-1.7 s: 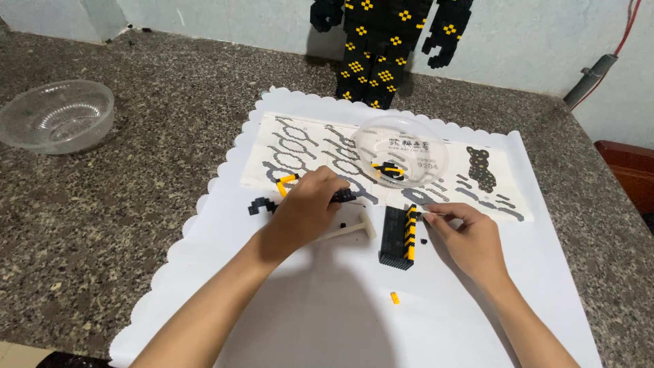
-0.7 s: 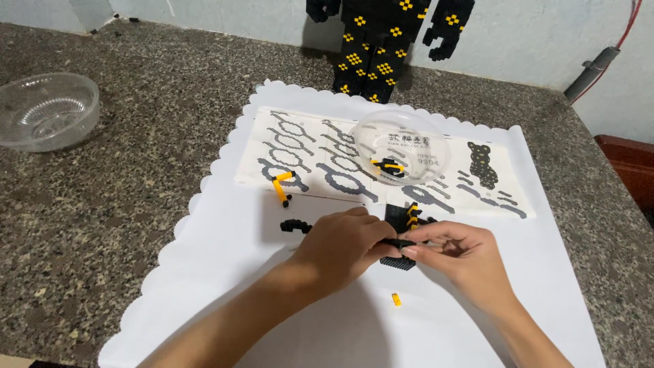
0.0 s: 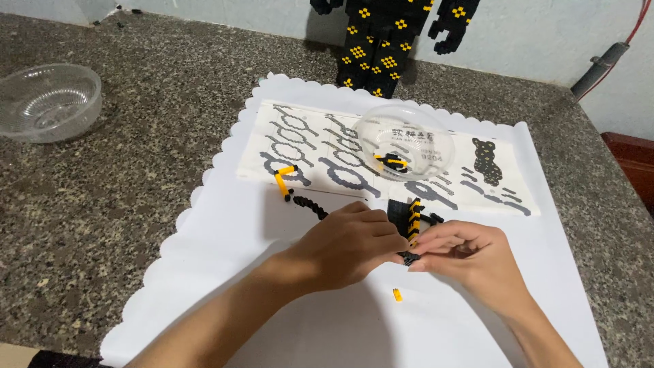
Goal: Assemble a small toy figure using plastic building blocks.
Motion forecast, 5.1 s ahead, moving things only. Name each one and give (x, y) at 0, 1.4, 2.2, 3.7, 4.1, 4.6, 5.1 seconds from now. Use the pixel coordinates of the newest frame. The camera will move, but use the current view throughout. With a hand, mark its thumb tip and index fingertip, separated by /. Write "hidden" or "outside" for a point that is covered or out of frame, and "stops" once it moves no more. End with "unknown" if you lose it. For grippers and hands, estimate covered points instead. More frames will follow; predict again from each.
long black block strip with yellow crosspiece: (319, 212) (434, 256) (427, 250) (450, 231) (453, 246) hidden hidden
left hand: (399, 254)/(401, 253) (423, 245)/(424, 216) (396, 232)/(410, 227) (403, 253)/(410, 252) (402, 259)/(407, 255) stops
right hand: (413, 269)/(418, 246) (443, 250)/(433, 239) (416, 249)/(411, 236) (452, 221)/(446, 210) (415, 279)/(406, 210) (407, 273)/(413, 196) (407, 272)/(413, 197)

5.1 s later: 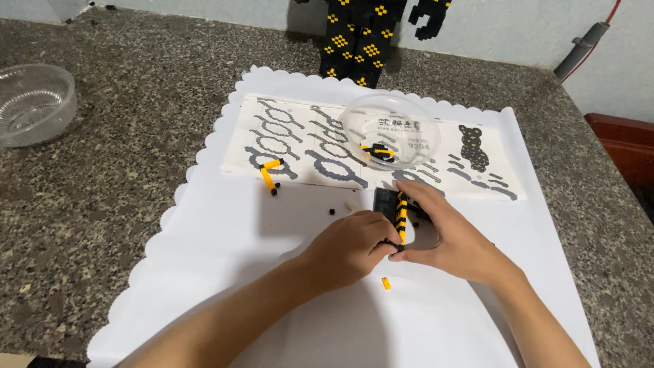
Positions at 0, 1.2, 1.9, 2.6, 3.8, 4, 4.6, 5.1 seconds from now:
left hand: (389, 246)/(391, 244) (388, 247)/(394, 249) (382, 246)/(391, 247) (384, 247)/(384, 250) (375, 244)/(383, 256) (372, 247)/(380, 255) (373, 247)/(381, 256) (378, 240)/(379, 245)

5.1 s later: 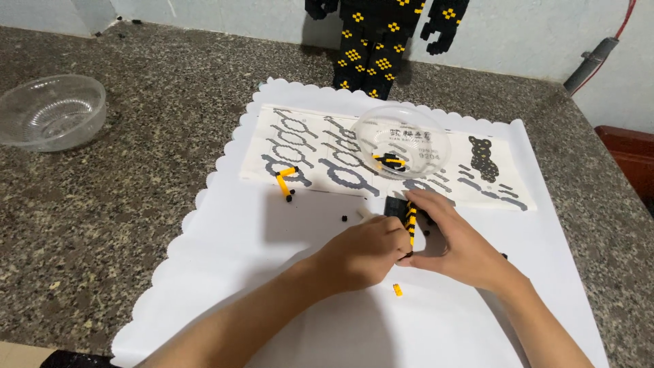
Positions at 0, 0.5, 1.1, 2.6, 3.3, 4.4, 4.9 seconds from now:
long black block strip with yellow crosspiece: hidden hidden hidden hidden (478, 250) (466, 219) (462, 223)
small white plastic hammer: (362, 215) (362, 215) (362, 215) (405, 236) (364, 201) (326, 207) (326, 207)
left hand: (389, 247)/(390, 252) (394, 248)/(393, 256) (360, 208)/(357, 203) (396, 240)/(404, 241) (349, 205)/(353, 198) stops
right hand: (405, 262)/(406, 193) (402, 264)/(407, 194) (402, 265)/(404, 194) (407, 262)/(401, 228) (445, 220)/(444, 198) (449, 221)/(446, 198) (453, 225)/(450, 198)

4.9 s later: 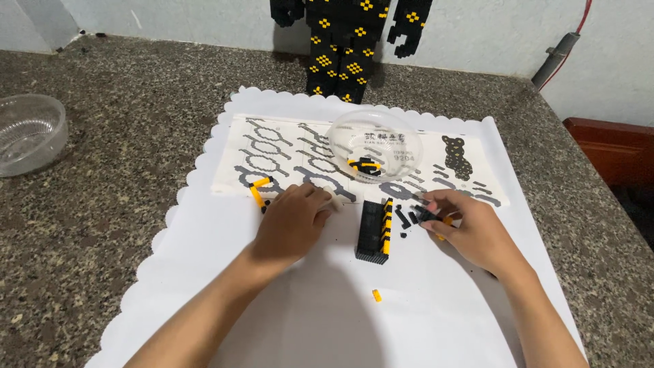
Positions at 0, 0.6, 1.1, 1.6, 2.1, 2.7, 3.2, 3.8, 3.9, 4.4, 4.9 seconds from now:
long black block strip with yellow crosspiece: (437, 224) (414, 254) (405, 250) (404, 252) (405, 256) (406, 254) (402, 249) (410, 258) (406, 253) (435, 222) (429, 219)
left hand: (325, 211)/(328, 202) (383, 240)/(384, 235) (382, 244)/(387, 228) (376, 245)/(377, 235) (370, 246)/(383, 234) (373, 248)/(387, 238) (375, 242)/(387, 231) (375, 250)/(373, 245) (373, 238)/(378, 230) (365, 243)/(371, 239) (365, 249)/(367, 246)
right hand: (429, 226)/(425, 199) (396, 246)/(397, 212) (394, 247)/(397, 213) (394, 248)/(397, 214) (391, 252)/(390, 221) (394, 251)/(393, 228) (392, 249)/(387, 220) (386, 262)/(379, 258) (397, 253)/(393, 249) (425, 212)/(426, 202) (410, 209)/(407, 197)

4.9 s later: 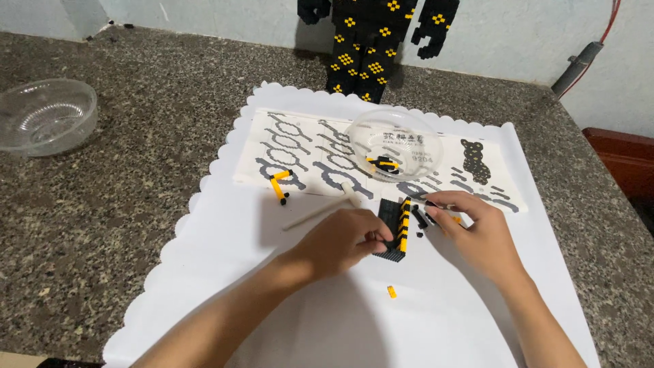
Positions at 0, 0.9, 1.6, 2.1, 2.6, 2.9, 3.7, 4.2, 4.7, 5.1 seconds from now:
long black block strip with yellow crosspiece: (450, 218) (470, 233) stops
small white plastic hammer: (322, 212) (322, 212) (322, 212) (322, 212) (322, 212) (322, 212) (322, 212) (322, 212) (337, 198) (348, 187)
short thin black block piece: hidden (442, 220) (392, 234) (382, 228) hidden hidden hidden hidden hidden hidden
left hand: (383, 245)/(385, 242) (360, 217)/(362, 213) (402, 240)/(401, 229) (386, 231)/(392, 227) (382, 247)/(384, 245) (381, 245)/(383, 247) (380, 247)/(380, 255) (375, 246)/(376, 256) (359, 210)/(359, 210) (348, 202)/(342, 193)
right hand: (430, 208)/(427, 195) (434, 228)/(426, 204) (407, 240)/(412, 206) (409, 257)/(408, 224) (398, 264)/(394, 234) (397, 264)/(391, 233) (396, 264)/(391, 231) (396, 264)/(390, 231) (397, 265)/(389, 228) (400, 262)/(386, 225)

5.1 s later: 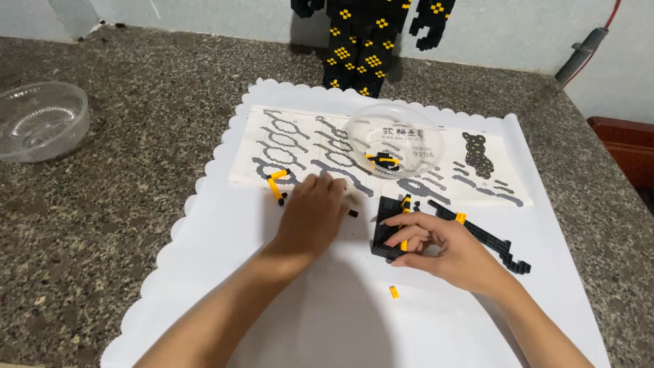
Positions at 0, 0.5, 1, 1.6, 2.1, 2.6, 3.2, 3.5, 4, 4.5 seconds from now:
black and yellow block assembly: (391, 227) (391, 227) (391, 227) (391, 227) (391, 227) (390, 228) (393, 228) (393, 228) (410, 250) (401, 265)
small white plastic hammer: (346, 186) (392, 235) (370, 228) (372, 237) (349, 202) (317, 210) stops
left hand: (346, 201)/(340, 192) (384, 232)/(391, 229) (371, 227)/(376, 224) (367, 238)/(374, 231) (346, 202)/(345, 195) (343, 203)/(339, 200) (387, 250)/(383, 244) (382, 255)/(380, 247) (401, 283)/(414, 264) (392, 256)/(388, 240)
right hand: (401, 262)/(386, 224) (394, 264)/(382, 222) (397, 264)/(387, 222) (397, 265)/(387, 220) (400, 264)/(385, 219) (400, 264)/(387, 222) (419, 222)/(416, 199) (417, 217)/(411, 201) (417, 216)/(403, 202) (431, 198)/(407, 200)

